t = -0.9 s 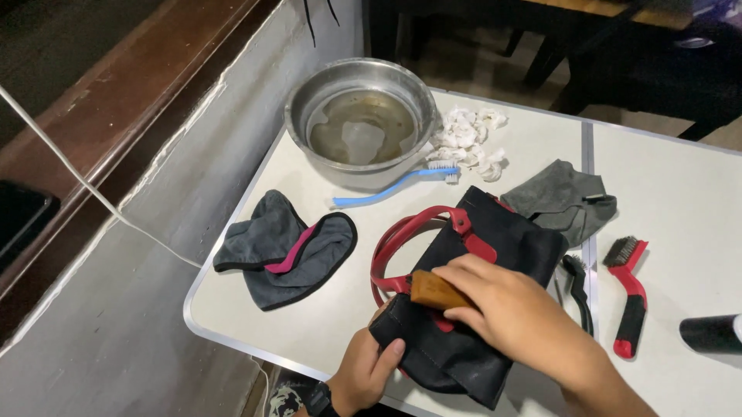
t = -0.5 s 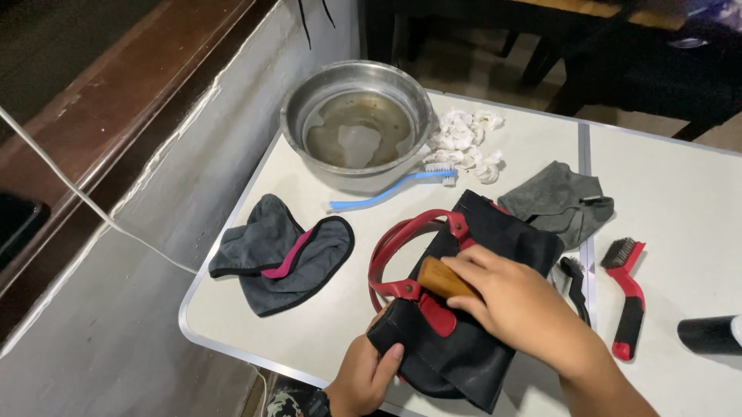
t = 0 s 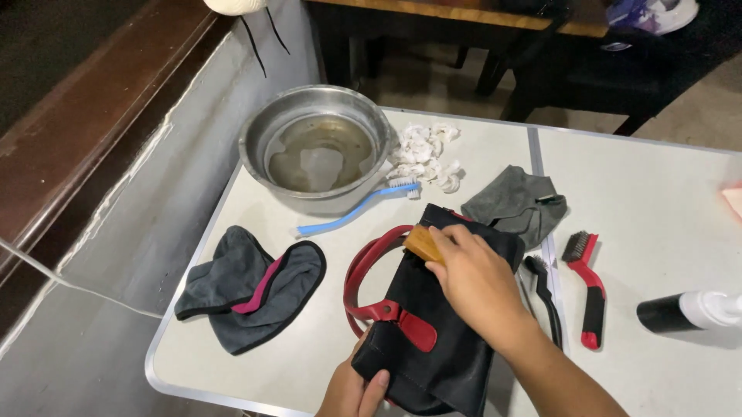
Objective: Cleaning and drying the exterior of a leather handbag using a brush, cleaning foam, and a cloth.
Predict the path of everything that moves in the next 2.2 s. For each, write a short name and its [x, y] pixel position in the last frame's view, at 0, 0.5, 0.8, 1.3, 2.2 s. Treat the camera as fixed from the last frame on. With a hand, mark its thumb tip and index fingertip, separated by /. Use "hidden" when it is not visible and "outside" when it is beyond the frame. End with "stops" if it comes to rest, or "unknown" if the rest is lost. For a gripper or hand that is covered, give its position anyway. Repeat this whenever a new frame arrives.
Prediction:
wooden cleaning brush: [432, 251] [436, 275] [448, 267] [461, 283] [516, 268]
left hand: [393, 359]/[383, 324] [388, 366]/[377, 322] [395, 360]/[379, 323] [378, 354]/[379, 340] [437, 396]/[446, 374]
right hand: [431, 265]/[433, 229] [440, 295]/[431, 251] [445, 289]/[440, 248] [456, 300]/[450, 257] [514, 291]/[512, 235]

